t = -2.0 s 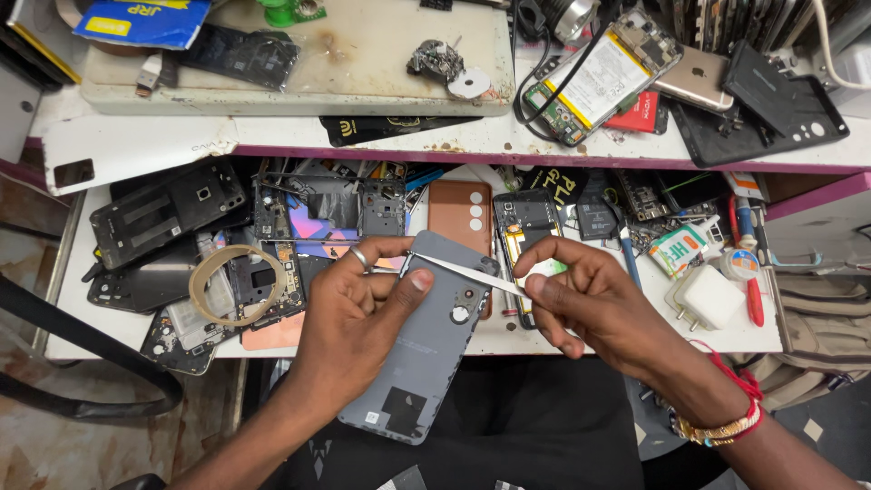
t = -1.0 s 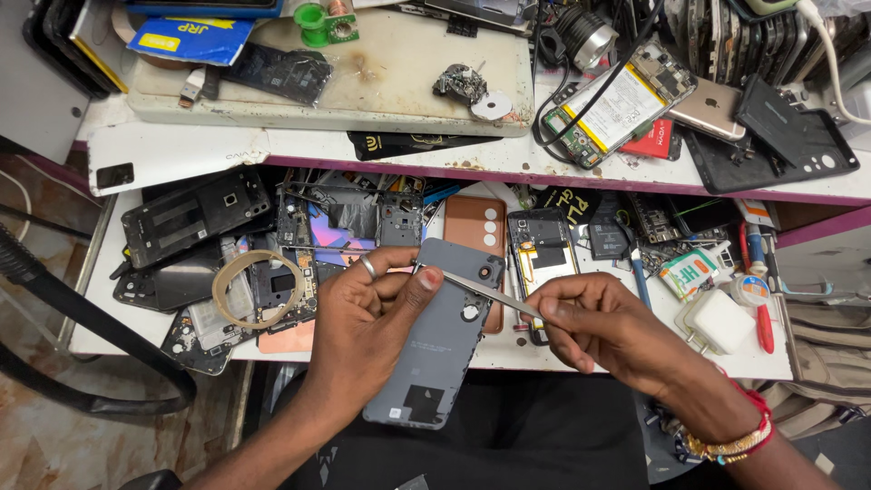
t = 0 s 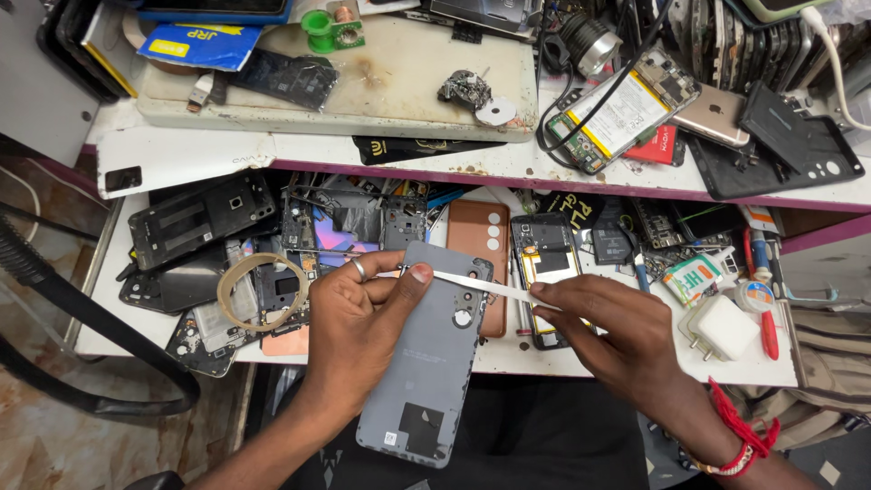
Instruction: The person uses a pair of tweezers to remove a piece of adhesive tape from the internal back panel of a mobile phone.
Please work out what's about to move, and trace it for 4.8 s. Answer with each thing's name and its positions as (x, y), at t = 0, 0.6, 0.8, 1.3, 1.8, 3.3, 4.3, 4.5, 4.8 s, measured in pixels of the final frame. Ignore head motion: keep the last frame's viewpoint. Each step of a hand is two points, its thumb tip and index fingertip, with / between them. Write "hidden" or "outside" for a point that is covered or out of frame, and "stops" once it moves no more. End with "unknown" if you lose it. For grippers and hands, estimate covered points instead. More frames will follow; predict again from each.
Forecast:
metal tweezers: (498, 290) (498, 295) (499, 288) (496, 294) (496, 304) (500, 313) (506, 299) (506, 309) (503, 310)
left hand: (427, 272)/(426, 264) (441, 284)/(439, 276) (437, 281)/(439, 275) (432, 280)/(434, 263) (443, 287)/(443, 261) (450, 289)/(453, 257) (448, 292)/(452, 283) (450, 298)/(457, 285) (451, 299)/(456, 283)
right hand: (545, 313)/(544, 290) (546, 311)/(543, 287) (555, 302)/(540, 286) (548, 316)/(537, 295) (536, 322)/(527, 305) (523, 344)/(520, 316) (539, 320)/(530, 300) (543, 318)/(523, 319) (535, 332)/(523, 312)

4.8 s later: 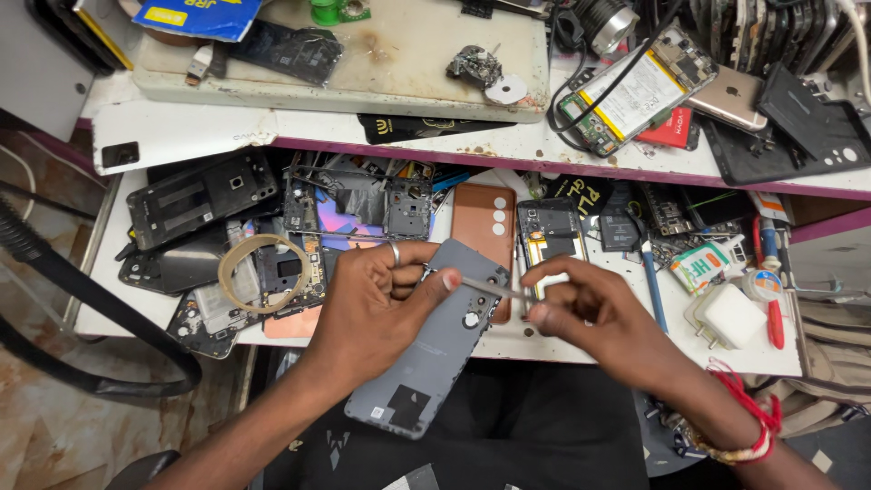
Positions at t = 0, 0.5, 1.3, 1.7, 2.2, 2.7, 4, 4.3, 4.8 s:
grey phone back panel: (427, 339) (442, 328) (438, 322) (436, 323) (439, 317) (436, 322) (459, 345) (460, 348) (459, 354)
metal tweezers: (506, 293) (519, 315) (511, 298) (510, 281) (514, 290) (515, 282) (530, 300) (516, 297) (529, 310)
left hand: (454, 279)/(459, 264) (467, 281)/(475, 259) (453, 284)/(461, 278) (449, 277)/(455, 271) (453, 283)/(452, 250) (453, 280)/(447, 260) (479, 312)/(487, 269) (483, 312)/(488, 267) (489, 317)/(494, 270)
right hand: (538, 315)/(527, 295) (532, 309)/(526, 334) (534, 287)/(518, 325) (532, 308)/(525, 290) (544, 292)/(521, 299) (533, 299)/(526, 278) (523, 311)/(523, 291) (526, 302)/(534, 294) (521, 322)/(527, 304)

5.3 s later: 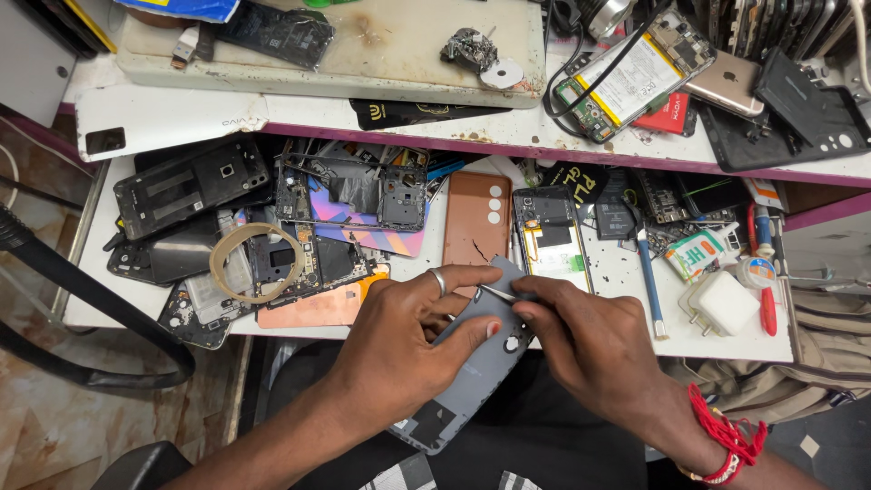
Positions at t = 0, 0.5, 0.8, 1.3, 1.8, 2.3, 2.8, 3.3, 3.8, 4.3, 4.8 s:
grey phone back panel: (464, 357) (461, 351) (460, 351) (461, 358) (460, 361) (458, 369) (457, 372) (454, 375) (459, 379) (457, 377) (413, 343)
metal tweezers: (510, 298) (503, 302) (504, 298) (508, 291) (507, 289) (526, 313) (503, 306) (500, 301) (503, 310) (507, 316) (566, 344)
left hand: (497, 327)/(499, 275) (485, 312)/(478, 290) (484, 310)/(476, 283) (487, 317)/(476, 288) (486, 319)/(477, 294) (491, 320)/(482, 292) (489, 326)/(477, 295) (487, 325)/(477, 298) (495, 330)/(489, 306) (483, 331)/(483, 321) (445, 293)/(444, 287)
right hand: (522, 306)/(524, 283) (516, 317)/(510, 297) (519, 306)/(526, 286) (524, 304)/(526, 284) (527, 303)/(521, 283) (511, 337)/(516, 301) (523, 321)/(513, 296) (523, 319)/(514, 293) (514, 320)/(528, 297) (525, 316)/(523, 334) (545, 329)/(537, 362)

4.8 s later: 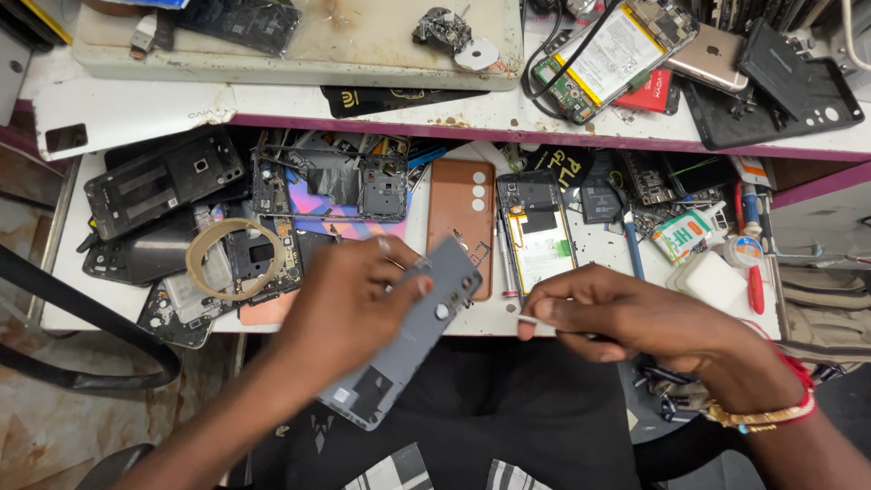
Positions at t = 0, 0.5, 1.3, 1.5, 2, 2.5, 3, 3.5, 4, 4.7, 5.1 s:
grey phone back panel: (403, 331) (431, 354) (454, 347) (466, 356) (463, 367) (458, 361) (442, 342) (430, 340) (428, 340) (436, 347) (435, 351)
metal tweezers: (558, 325) (510, 276) (534, 296) (521, 312) (506, 323) (518, 302) (647, 173) (653, 192) (651, 194) (482, 272) (472, 275)
left hand: (433, 279)/(433, 273) (463, 307)/(453, 295) (480, 311)/(472, 303) (482, 327)/(482, 296) (481, 320)/(486, 282) (482, 314)/(485, 275) (464, 300)/(458, 259) (455, 297)/(447, 258) (453, 296)/(446, 273) (461, 306)/(459, 287) (462, 303)/(462, 283)
right hand: (536, 312)/(529, 345) (518, 290)/(512, 273) (505, 296)/(515, 273) (493, 310)/(498, 285) (502, 315)/(493, 301) (500, 321)/(497, 316) (622, 197)/(615, 208) (616, 225)/(652, 237) (635, 209)/(654, 204) (512, 292)/(489, 267) (529, 312)/(487, 268)

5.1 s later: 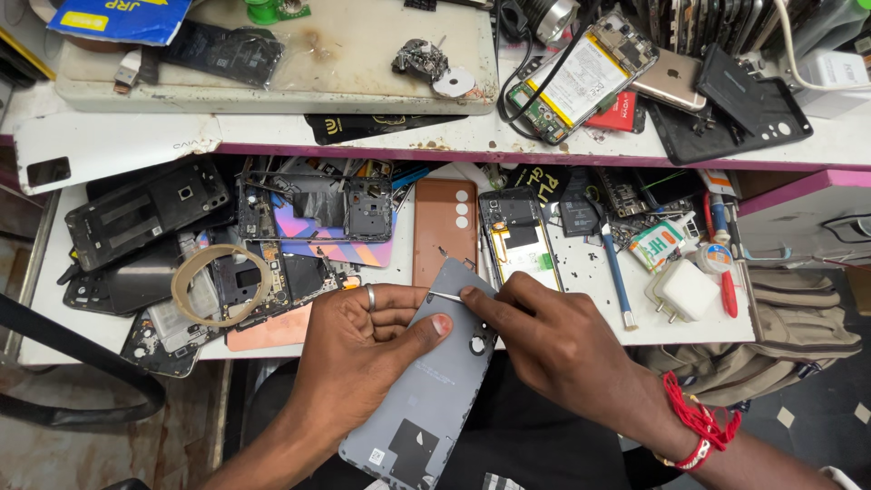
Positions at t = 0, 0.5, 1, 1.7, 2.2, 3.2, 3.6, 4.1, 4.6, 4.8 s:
grey phone back panel: (421, 376) (426, 383) (432, 384) (435, 383) (435, 380) (433, 380) (438, 385) (437, 388) stops
metal tweezers: (455, 298) (461, 305) (493, 318) (476, 304) (477, 305) (499, 318) (480, 311) (474, 314) (470, 321) (469, 320)
left hand: (446, 326)/(445, 306) (451, 328)/(447, 313) (456, 334)/(450, 316) (457, 328)/(451, 315) (459, 329)/(453, 316) (463, 333)/(462, 324) (468, 336)/(466, 327) (467, 338)/(466, 328) (466, 343)/(465, 333) (466, 346)/(465, 335)
right hand: (511, 332)/(469, 291) (494, 326)/(478, 296) (490, 331)/(497, 319) (503, 315)/(493, 295) (502, 325)/(494, 300) (498, 348)/(506, 322) (499, 319)/(504, 302) (513, 331)/(496, 307) (521, 349)/(487, 316) (525, 338)/(485, 309)

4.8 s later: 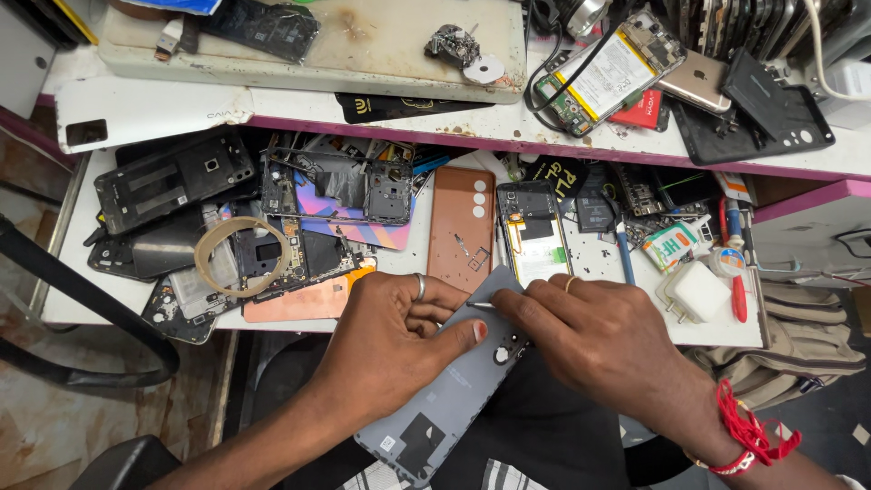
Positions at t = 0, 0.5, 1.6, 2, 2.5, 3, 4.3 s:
grey phone back panel: (448, 376) (445, 377) (441, 379) (435, 358) (433, 248) (479, 381) (454, 324)
metal tweezers: (486, 305) (489, 308) (497, 325) (515, 363) (553, 291) (552, 300) (486, 308)
left hand: (483, 330)/(481, 320) (481, 336)/(479, 322) (482, 340)/(478, 328) (468, 320)/(465, 306) (403, 239)/(395, 216) (499, 348)/(496, 337) (441, 310)/(449, 257)
right hand: (541, 327)/(504, 295) (540, 337)/(510, 302) (515, 334)/(503, 313) (527, 349)/(520, 361) (515, 319)/(516, 318) (513, 320)/(513, 312) (486, 324)/(483, 290)

